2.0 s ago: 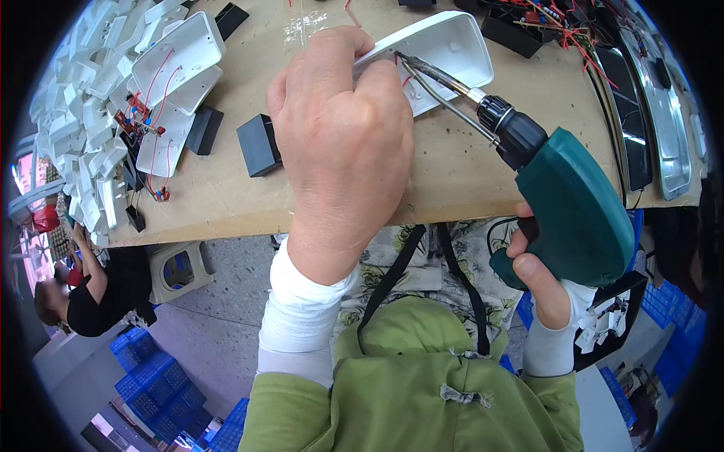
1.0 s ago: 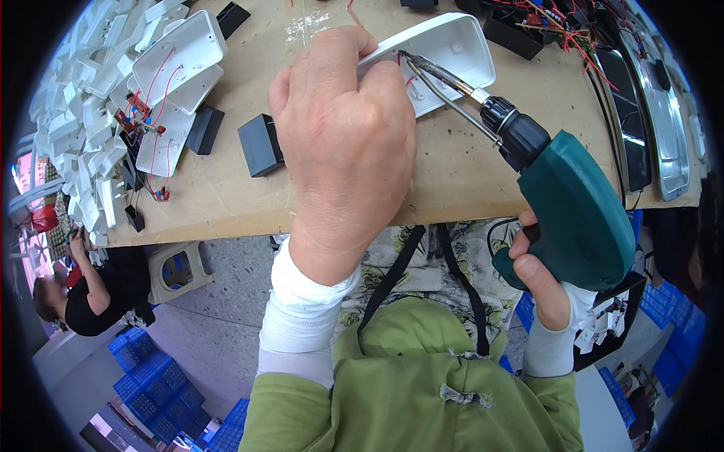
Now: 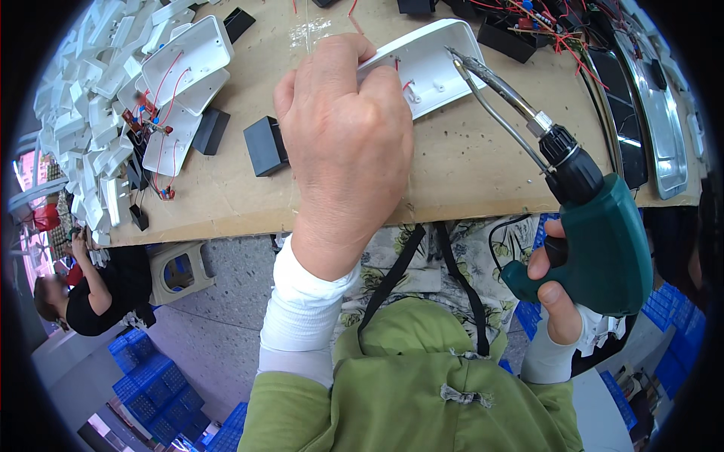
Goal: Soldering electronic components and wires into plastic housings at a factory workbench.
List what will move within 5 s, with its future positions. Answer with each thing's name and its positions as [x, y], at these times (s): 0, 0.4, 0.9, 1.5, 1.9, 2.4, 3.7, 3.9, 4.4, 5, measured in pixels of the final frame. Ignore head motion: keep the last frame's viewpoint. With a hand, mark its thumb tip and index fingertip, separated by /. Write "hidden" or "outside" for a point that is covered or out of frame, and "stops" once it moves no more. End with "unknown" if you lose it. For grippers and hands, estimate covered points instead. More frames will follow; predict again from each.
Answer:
green soldering gun: [597, 229] [604, 235] [622, 252] [625, 251] [632, 241] [638, 218] [647, 259] [644, 255] [646, 268] [637, 265]
white plastic housing: [423, 68] [422, 70] [390, 54] [135, 61] stops
white plastic housing: hidden hidden outside outside outside outside [386, 94] stops
black box with wired circuit: [266, 146] [259, 147] [225, 154] hidden hidden hidden hidden hidden hidden hidden
black box with wired circuit: hidden hidden hidden hidden hidden hidden hidden outside [312, 67] [278, 104]
left hand: [384, 82]/[385, 77] [391, 94]/[381, 75] [353, 117]/[316, 42] [158, 94]/[125, 64] [126, 30]/[100, 21] outside outside outside [300, 166]/[294, 108] [166, 103]/[166, 85]
right hand: [542, 284]/[557, 220] [546, 293]/[564, 219] [568, 299]/[594, 229] [572, 297]/[597, 235] [583, 285]/[603, 222] [594, 262]/[607, 203] [599, 300]/[620, 243] [591, 295]/[618, 237] [591, 307]/[615, 235] [577, 309]/[599, 238]

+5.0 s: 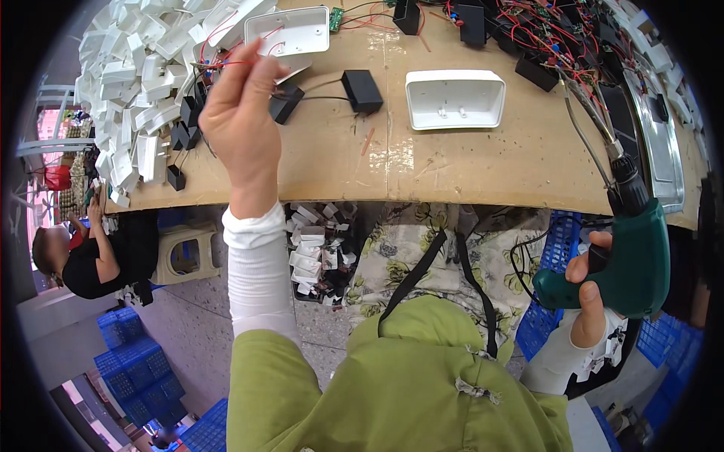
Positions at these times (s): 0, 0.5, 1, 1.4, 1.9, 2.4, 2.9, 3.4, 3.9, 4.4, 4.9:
green soldering gun: [633, 246] [629, 237] [607, 249] [576, 239] [563, 229] [560, 221] [556, 214] [556, 212] [556, 212] [558, 213] [564, 217]
black box with wired circuit: [362, 90] [322, 140] [319, 139] [309, 137] [314, 136] [315, 136] [315, 136] [314, 136] [326, 135] [313, 136] [327, 134]
left hand: [264, 62]/[265, 47] [432, 147]/[438, 135] [431, 129]/[430, 123] [425, 112]/[420, 105] [436, 110]/[431, 102] [431, 109]/[430, 102] [433, 108]/[432, 101] [432, 107]/[431, 102] [444, 113]/[439, 107] [432, 108]/[431, 102] [443, 110]/[443, 105]
right hand: [588, 282]/[602, 230] [576, 279]/[598, 225] [558, 293]/[572, 244] [528, 285]/[548, 235] [519, 274]/[536, 235] [517, 267]/[531, 234] [515, 262]/[532, 225] [514, 261]/[533, 223] [513, 262]/[530, 236] [515, 263]/[533, 235] [519, 271]/[545, 228]

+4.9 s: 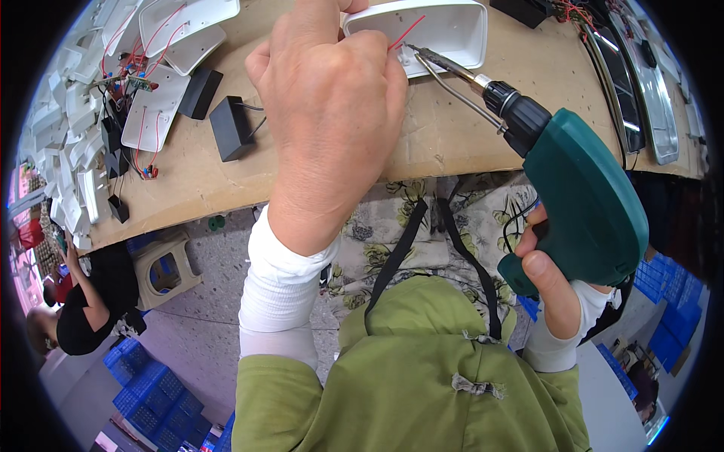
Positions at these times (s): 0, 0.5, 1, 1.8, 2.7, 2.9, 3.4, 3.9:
left hand: [401, 53]/[398, 45] [384, 54]/[380, 48] [388, 53]/[382, 47] [399, 48]/[391, 46] unknown

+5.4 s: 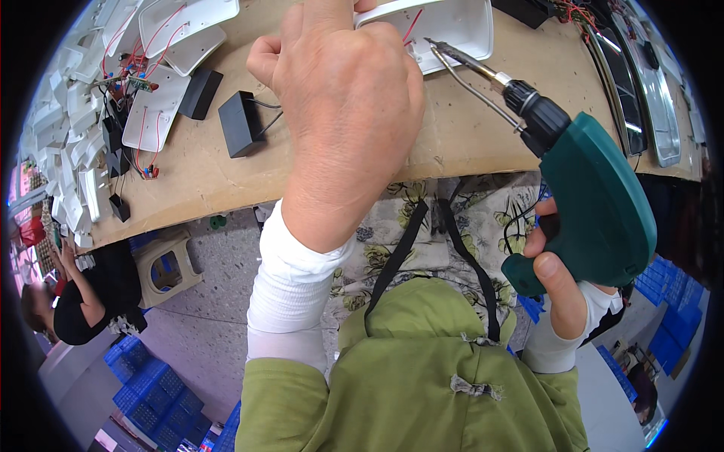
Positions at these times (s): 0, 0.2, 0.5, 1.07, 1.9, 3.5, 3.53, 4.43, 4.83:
green soldering gun: [592, 186] [620, 203] [645, 216] [647, 220] [593, 179] [637, 206] [639, 207] [629, 208] [623, 208]
right hand: [541, 254]/[565, 192] [557, 264]/[582, 195] [583, 271]/[597, 204] [582, 277]/[598, 207] [551, 250]/[571, 178] [580, 276]/[610, 190] [582, 277]/[610, 191] [586, 275]/[607, 194] [581, 276]/[599, 194]

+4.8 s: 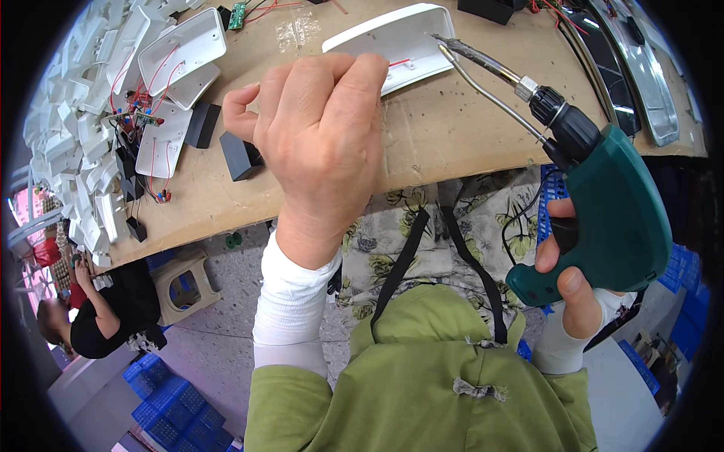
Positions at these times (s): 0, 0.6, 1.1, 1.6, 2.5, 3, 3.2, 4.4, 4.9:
green soldering gun: [611, 193] [604, 195] [583, 188] [574, 183] [569, 161] [563, 140] [562, 139] [565, 150] [562, 146]
left hand: [367, 78]/[378, 70] [364, 57]/[363, 53] [377, 40]/[373, 33] [364, 44]/[356, 39] [365, 46]/[363, 38] [368, 47]/[367, 40] [378, 35]/[374, 30] stops
right hand: [569, 268]/[586, 183] [560, 269]/[575, 188] [541, 262]/[558, 181] [531, 259]/[551, 180] [530, 239]/[544, 161] [521, 222]/[531, 158] [523, 221]/[531, 157] [519, 226]/[533, 177] [517, 226]/[532, 166]

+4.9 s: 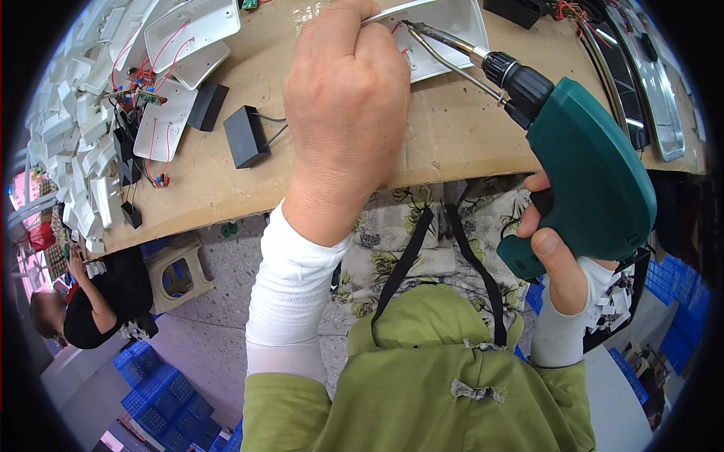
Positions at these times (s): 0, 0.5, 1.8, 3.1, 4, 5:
green soldering gun: [583, 155] [584, 154] [579, 148] [578, 148] [579, 150] [644, 203]
right hand: [535, 230]/[551, 172] [535, 227]/[549, 173] [534, 223]/[546, 174] [535, 226]/[550, 165] [533, 228]/[548, 164] [584, 264]/[600, 192]

